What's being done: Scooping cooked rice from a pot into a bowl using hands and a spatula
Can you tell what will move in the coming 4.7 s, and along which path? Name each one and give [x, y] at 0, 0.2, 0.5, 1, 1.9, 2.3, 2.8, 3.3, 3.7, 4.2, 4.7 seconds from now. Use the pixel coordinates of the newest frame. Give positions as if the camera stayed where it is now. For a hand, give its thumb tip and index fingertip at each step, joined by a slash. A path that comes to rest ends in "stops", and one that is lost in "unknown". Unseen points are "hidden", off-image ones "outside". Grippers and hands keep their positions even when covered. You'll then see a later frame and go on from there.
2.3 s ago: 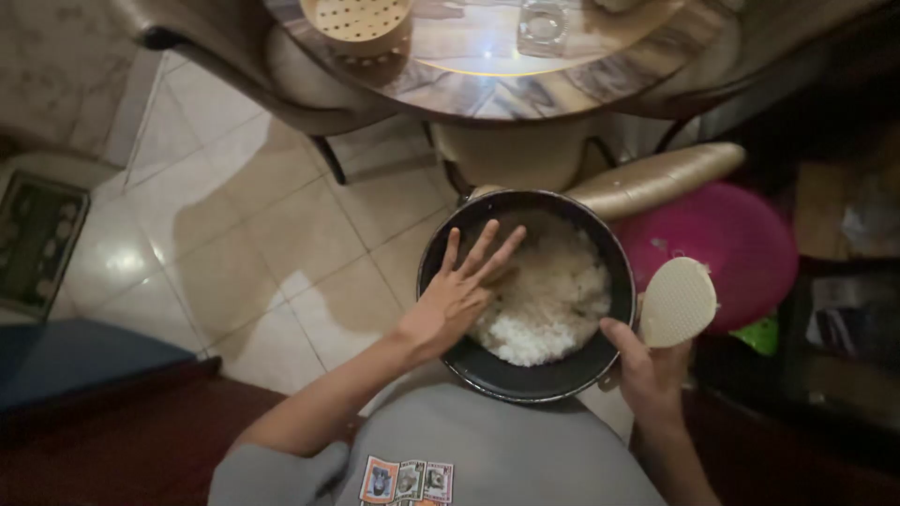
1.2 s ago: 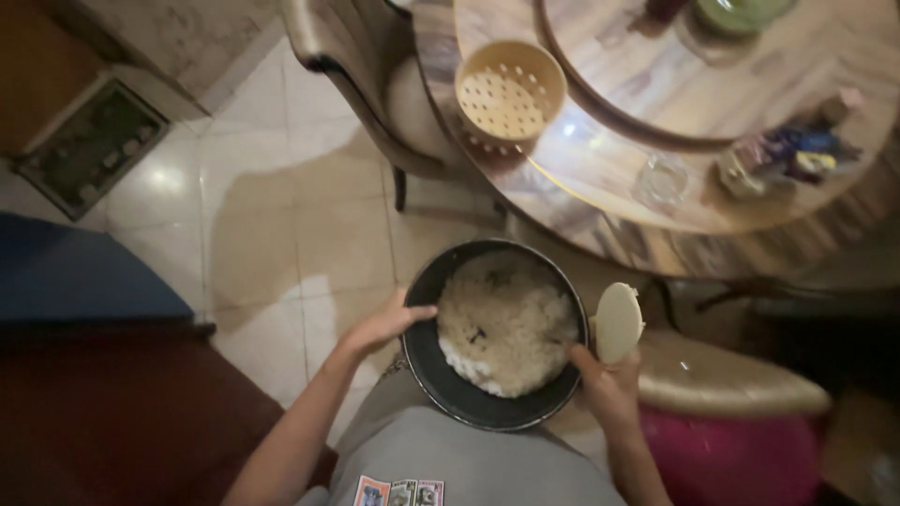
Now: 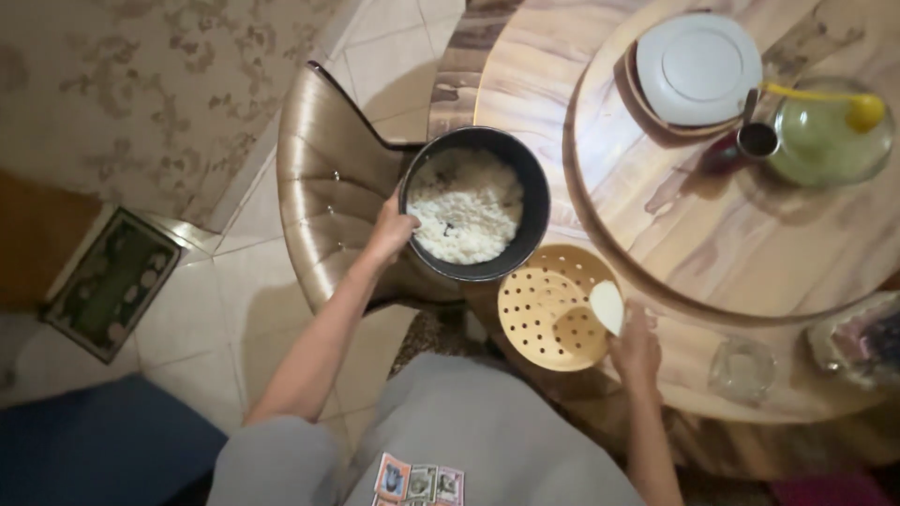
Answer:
black rice cooker pot: [474, 204] [495, 208] [512, 224] [507, 231] [521, 241] [520, 234] [501, 234] [505, 233] [504, 231] [502, 229] [504, 238]
cream plastic rice paddle: [612, 315] [635, 326] [656, 332] [589, 233] [539, 200] [535, 195] [541, 215] [534, 215] [526, 211] [520, 203] [524, 215]
left hand: [423, 219]/[410, 176] [445, 215]/[436, 185] [465, 229]/[458, 203] [464, 237]/[449, 229] [462, 211]/[463, 190] [457, 203]/[462, 185] [492, 174]/[510, 138] [491, 174]/[491, 180] [491, 174]/[489, 179] [488, 173]/[485, 183] [495, 179]/[492, 189]
right hand: [608, 331]/[626, 303] [637, 343]/[648, 313] [645, 340]/[671, 319] [589, 257]/[599, 229] [539, 200]/[536, 185] [545, 200]/[539, 184] [543, 216]/[541, 198] [534, 215]/[537, 205] [529, 209]/[525, 199] [534, 202]/[530, 207] [526, 222]/[529, 229]

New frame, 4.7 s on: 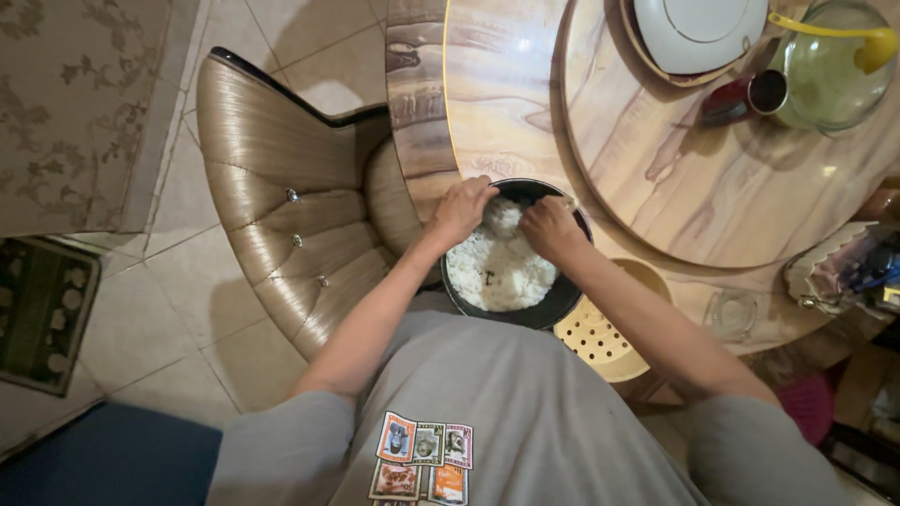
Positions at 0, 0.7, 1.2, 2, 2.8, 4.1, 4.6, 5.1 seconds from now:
cream plastic rice paddle: [529, 215] [572, 253] [550, 228] [535, 242] [533, 248] [529, 267] [555, 265] [566, 252]
left hand: [495, 185]/[490, 192] [519, 261]/[559, 214] [524, 240]/[534, 229] [461, 202]/[470, 181] [453, 209]/[458, 194] stops
right hand: [531, 223]/[536, 231] [567, 256]/[573, 252] [552, 230]/[551, 226] [526, 244]/[525, 237] [515, 261]/[540, 262] [494, 275]/[523, 252] [514, 280]/[545, 244] [519, 266]/[553, 237]

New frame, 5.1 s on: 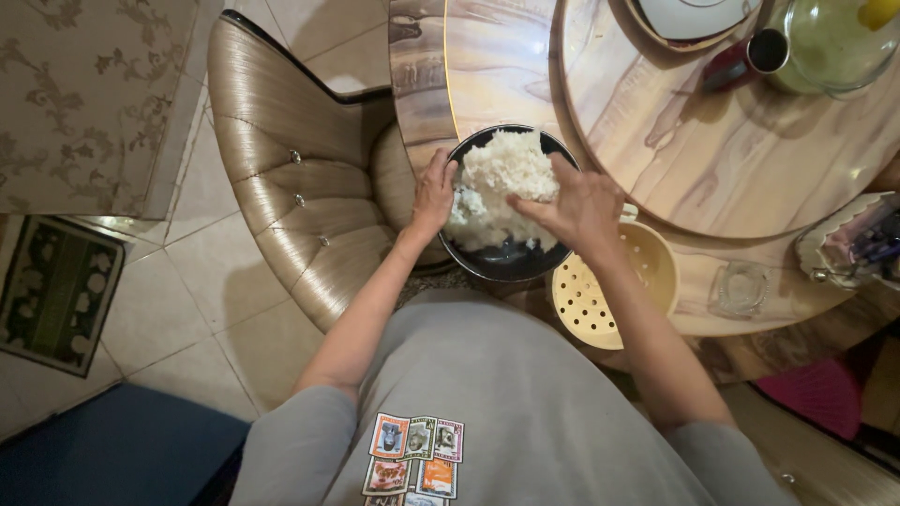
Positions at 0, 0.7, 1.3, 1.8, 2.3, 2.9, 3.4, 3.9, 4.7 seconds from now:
cream plastic rice paddle: [557, 191] [646, 247] [668, 306] [672, 289] [678, 291] [633, 237] [551, 194] [548, 184] [544, 197]
left hand: [455, 161]/[455, 149] [452, 161]/[447, 149] [594, 276]/[616, 261] [561, 325]/[567, 325] [573, 337]/[575, 336] [582, 295]/[597, 278] [452, 181]/[445, 163] [445, 191]/[442, 171] [445, 190]/[444, 173]
right hand: [511, 205]/[545, 178] [610, 253]/[644, 223] [630, 305]/[660, 297] [679, 303]/[684, 287] [683, 308]/[685, 284] [644, 284]/[654, 230] [554, 202]/[558, 192] [550, 199]/[558, 183] [551, 197]/[539, 184]

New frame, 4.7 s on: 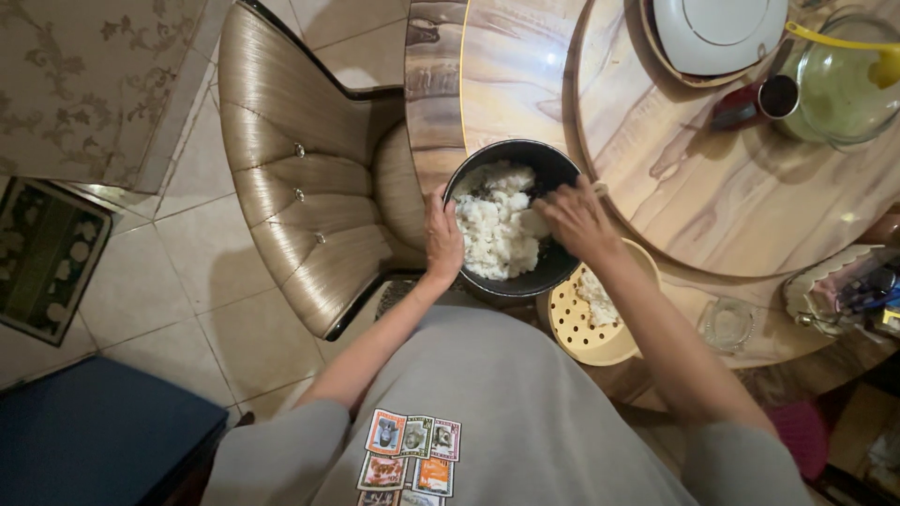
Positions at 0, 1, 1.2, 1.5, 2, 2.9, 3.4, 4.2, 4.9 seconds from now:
cream plastic rice paddle: [546, 216] [516, 239] [515, 237] [520, 235] [540, 225] [649, 330] [648, 338] [649, 331] [637, 332]
left hand: [449, 201]/[449, 184] [446, 202]/[447, 185] [446, 201]/[449, 184] [447, 202]/[446, 184] [438, 202]/[446, 189] [580, 304]/[593, 288] [567, 344]/[556, 334] [559, 342]/[550, 335] [554, 344]/[545, 336]
right hand: [552, 217]/[542, 203] [473, 266]/[495, 226] [473, 268]/[481, 210] [471, 263]/[489, 204] [489, 250]/[522, 185] [599, 318]/[659, 293] [592, 343]/[622, 293] [658, 346]/[657, 331] [646, 356]/[651, 344]

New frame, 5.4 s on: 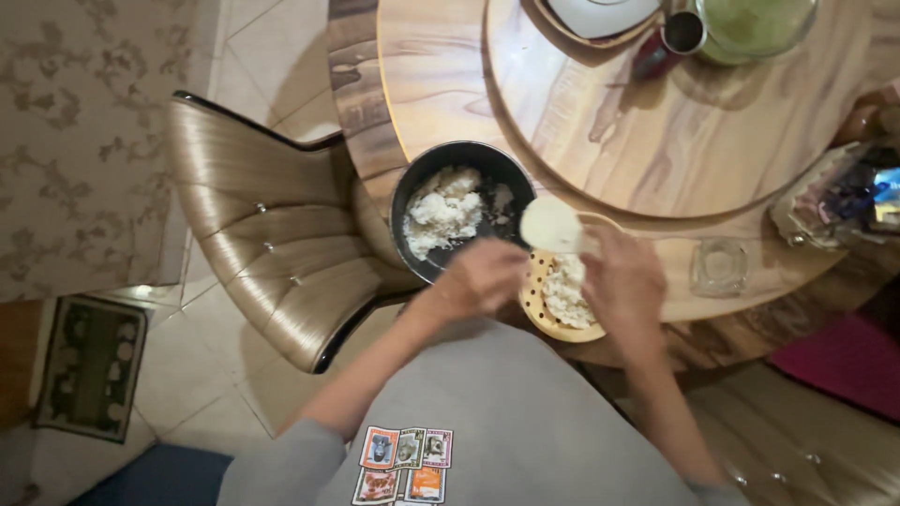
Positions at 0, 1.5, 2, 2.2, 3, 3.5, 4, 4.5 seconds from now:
cream plastic rice paddle: [565, 235] [461, 225] [455, 231] [466, 216] [607, 256] [627, 255] [585, 220] [479, 199]
left hand: [526, 284]/[524, 276] [407, 169]/[416, 159] stops
right hand: [584, 263]/[587, 232] [458, 234]/[454, 222] [453, 239]/[457, 223] [466, 225]/[472, 207] [597, 266]/[612, 257] [634, 258]/[640, 251] [602, 266]/[606, 226] [490, 209]/[495, 198]

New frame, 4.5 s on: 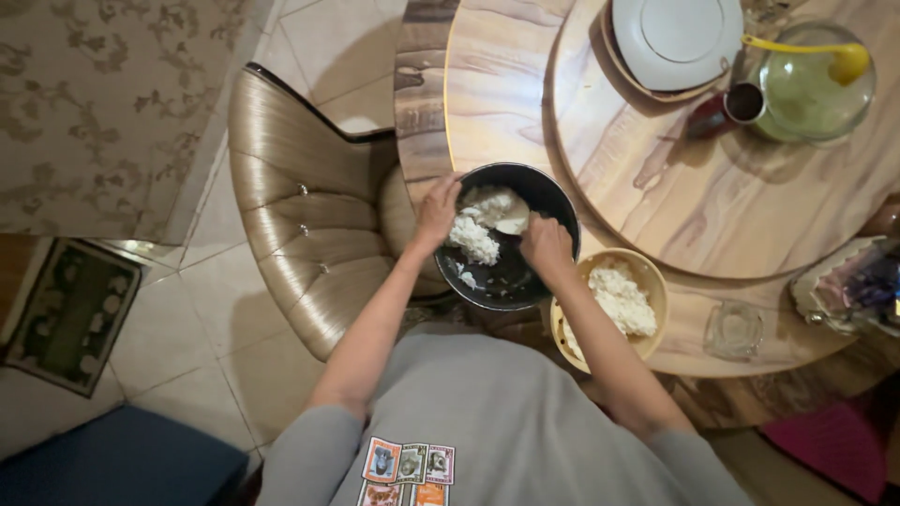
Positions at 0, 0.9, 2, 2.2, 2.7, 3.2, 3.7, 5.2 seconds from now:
cream plastic rice paddle: [519, 222] [500, 236] [587, 255] [651, 306] [642, 315] [625, 296] [655, 301] [505, 250]
right hand: [528, 234]/[534, 225] [492, 236]/[498, 221] [578, 270]/[596, 261] [638, 312]/[653, 309] [628, 327]/[636, 314] [618, 309]/[630, 308] [652, 314]/[662, 287] [495, 260]/[486, 242]

